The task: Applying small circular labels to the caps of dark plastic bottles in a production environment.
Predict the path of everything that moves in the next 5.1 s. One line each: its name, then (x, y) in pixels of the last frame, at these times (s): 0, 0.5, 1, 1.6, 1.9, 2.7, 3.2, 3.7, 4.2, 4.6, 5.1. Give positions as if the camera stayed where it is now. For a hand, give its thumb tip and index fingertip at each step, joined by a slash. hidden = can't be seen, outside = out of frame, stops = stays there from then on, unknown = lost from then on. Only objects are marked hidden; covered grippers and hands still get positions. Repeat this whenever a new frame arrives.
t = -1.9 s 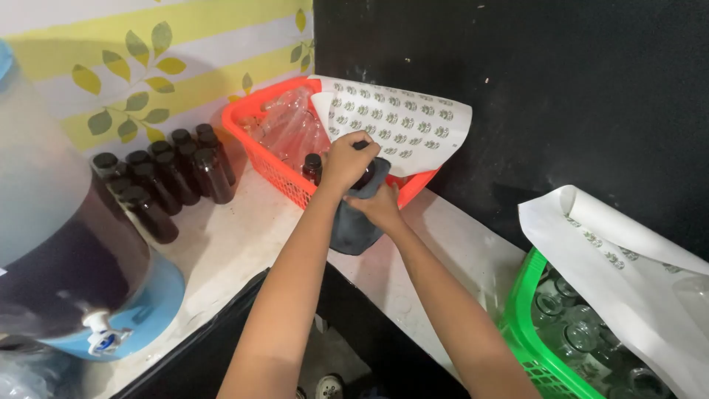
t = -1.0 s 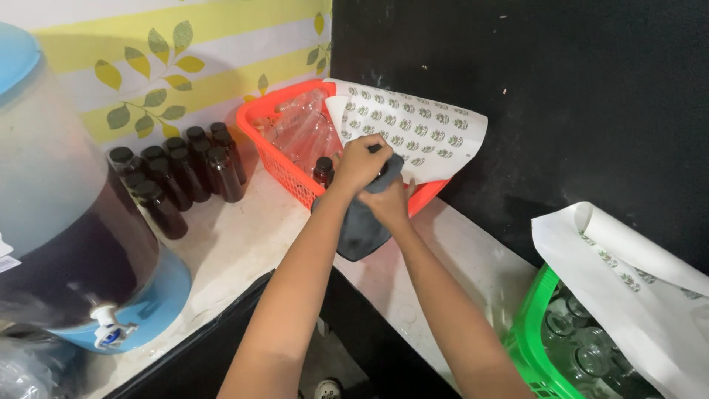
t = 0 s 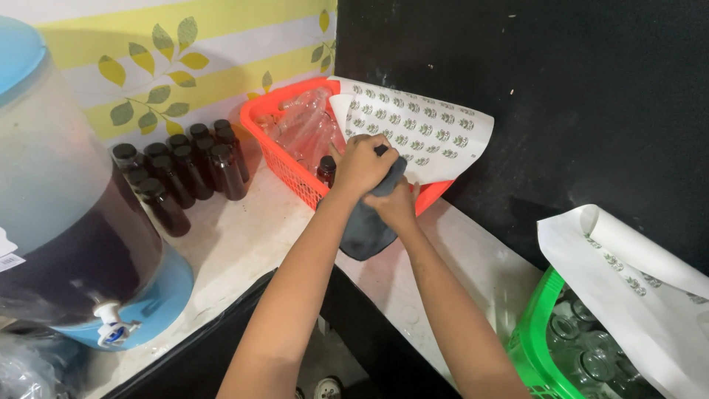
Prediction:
right hand: (361, 199)/(378, 167) (355, 219)/(381, 186) (352, 185)/(373, 157) (355, 210)/(376, 174) (355, 186)/(369, 162) (351, 192)/(375, 156) (346, 214)/(377, 184) (353, 202)/(369, 192) (355, 221)/(372, 188) (352, 203)/(367, 178) (352, 205)/(372, 176)

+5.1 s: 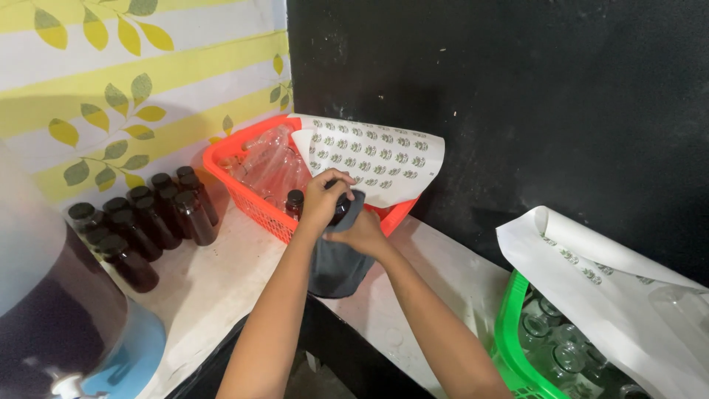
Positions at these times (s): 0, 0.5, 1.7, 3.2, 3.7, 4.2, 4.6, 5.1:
left hand: (346, 185)/(356, 182) (346, 184)/(355, 180) (350, 178)/(358, 170) (348, 174)/(349, 161) (348, 176)/(355, 167) (350, 183)/(357, 177) (354, 181)/(362, 180) (352, 189)/(360, 193)
right hand: (320, 237)/(337, 206) (319, 256)/(342, 218) (321, 240)/(343, 205) (324, 241)/(336, 216) (317, 217)/(336, 187) (322, 249)/(337, 217) (318, 227)/(336, 193) (328, 248)/(340, 217)

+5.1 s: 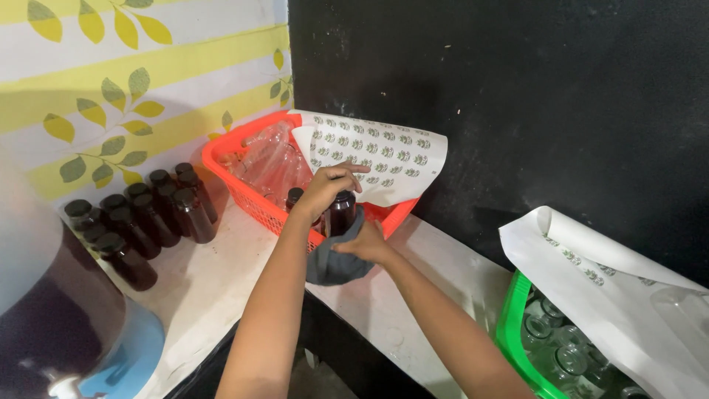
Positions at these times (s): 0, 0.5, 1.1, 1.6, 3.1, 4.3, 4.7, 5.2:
dark red drink bottle with black cap: (340, 214) (346, 201) (344, 214) (345, 201) (263, 268) (260, 262) stops
white sheet of printed labels: (372, 155) (372, 155) (372, 155) (372, 155) (372, 155) (384, 166) stops
left hand: (355, 188)/(363, 192) (358, 186)/(364, 189) (357, 183)/(363, 184) (357, 184)/(364, 186) (260, 229)/(265, 236) (376, 215)/(375, 208) (400, 205)/(391, 211) (391, 220)/(377, 215)
right hand: (330, 247)/(341, 216) (320, 219)/(346, 185) (320, 254)/(348, 218) (318, 220)/(347, 200) (336, 233)/(346, 223) (402, 215)/(395, 213) (409, 221)/(405, 219) (411, 213)/(396, 199)

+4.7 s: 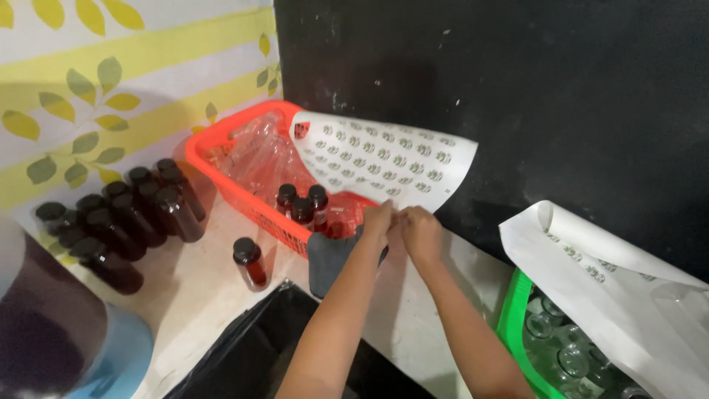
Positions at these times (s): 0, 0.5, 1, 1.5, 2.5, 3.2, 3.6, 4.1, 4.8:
left hand: (397, 201)/(388, 206) (387, 215)/(373, 209) (382, 230)/(379, 213) (382, 231)/(381, 202) (377, 227)/(380, 201) (372, 221)/(380, 199) (372, 220)/(379, 198) (369, 220)/(373, 204) (369, 215)/(373, 198)
right hand: (407, 218)/(403, 217) (409, 211)/(393, 196) (385, 201)/(363, 172) (389, 205)/(362, 173) (386, 205)/(365, 167) (382, 205)/(365, 159) (383, 209)/(369, 166) stops

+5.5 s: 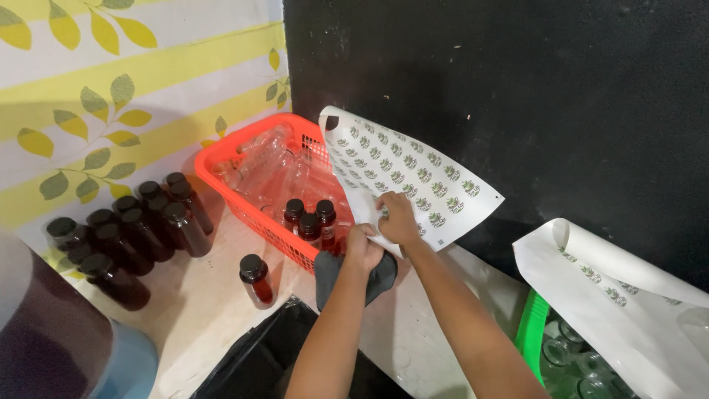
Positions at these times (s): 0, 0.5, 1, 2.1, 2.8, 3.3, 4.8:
white sheet of printed labels: (403, 177) (402, 178) (402, 178) (351, 161) (343, 161) stops
white logo label sticker: hidden hidden (390, 209) (418, 206) (392, 229) (391, 233) (392, 242)
labelled dark red bottle with black cap: (341, 244) (341, 244) (341, 244) hidden hidden (349, 235) (354, 226)
left hand: (374, 229)/(379, 213) (375, 228)/(380, 210) (376, 229)/(379, 210) (361, 221)/(361, 213) (355, 240)/(342, 234) (363, 225)/(354, 207) (365, 213)/(352, 203)
right hand: (383, 217)/(378, 210) (387, 222)/(373, 206) (389, 213)/(385, 209) (422, 207)/(423, 206) (395, 229)/(396, 225) (397, 231)/(397, 228) (401, 243)/(399, 241)

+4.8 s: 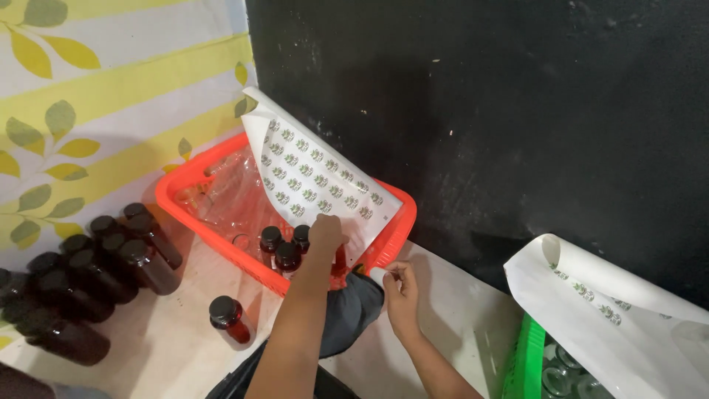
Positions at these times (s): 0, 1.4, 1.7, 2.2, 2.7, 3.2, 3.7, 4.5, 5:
dark red drink bottle with black cap: (230, 321) (233, 325) (242, 352) (313, 365) (324, 361) (327, 356) (323, 370) (310, 353) (326, 369)
white logo label sticker: (379, 276) (357, 308) (365, 333) (367, 387) outside (336, 398) outside (315, 367) (328, 368)
labelled dark red bottle with black cap: (337, 254) (330, 278) stops
left hand: (348, 238)/(333, 228) (250, 328)/(210, 310) (254, 334)/(240, 323) (289, 341)/(332, 321) (305, 338)/(339, 325) (308, 334)/(340, 322) (286, 341)/(332, 320) (270, 340)/(324, 321) (287, 341)/(330, 314)
right hand: (388, 277)/(386, 274) (352, 321)/(375, 260) (353, 345)/(360, 321) outside/(382, 290) outside/(394, 301) (333, 386)/(389, 298) (328, 395)/(372, 306) outside/(309, 397) outside/(310, 357)

